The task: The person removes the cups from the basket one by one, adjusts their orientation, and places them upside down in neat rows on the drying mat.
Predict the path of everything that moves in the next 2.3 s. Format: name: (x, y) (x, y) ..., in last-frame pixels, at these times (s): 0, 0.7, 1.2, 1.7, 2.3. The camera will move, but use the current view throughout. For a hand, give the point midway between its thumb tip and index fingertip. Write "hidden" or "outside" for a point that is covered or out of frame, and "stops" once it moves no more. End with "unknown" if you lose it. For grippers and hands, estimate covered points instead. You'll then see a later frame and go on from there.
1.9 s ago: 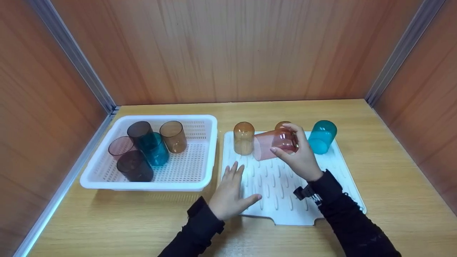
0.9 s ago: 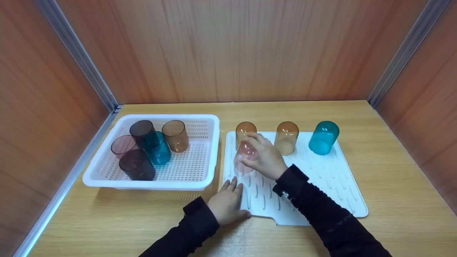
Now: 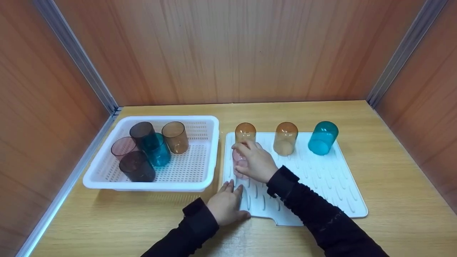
left hand: (243, 200) (243, 200) (240, 190) (204, 139) (196, 122)
right hand: (230, 157) (227, 147) (224, 141) (207, 142) (206, 147)

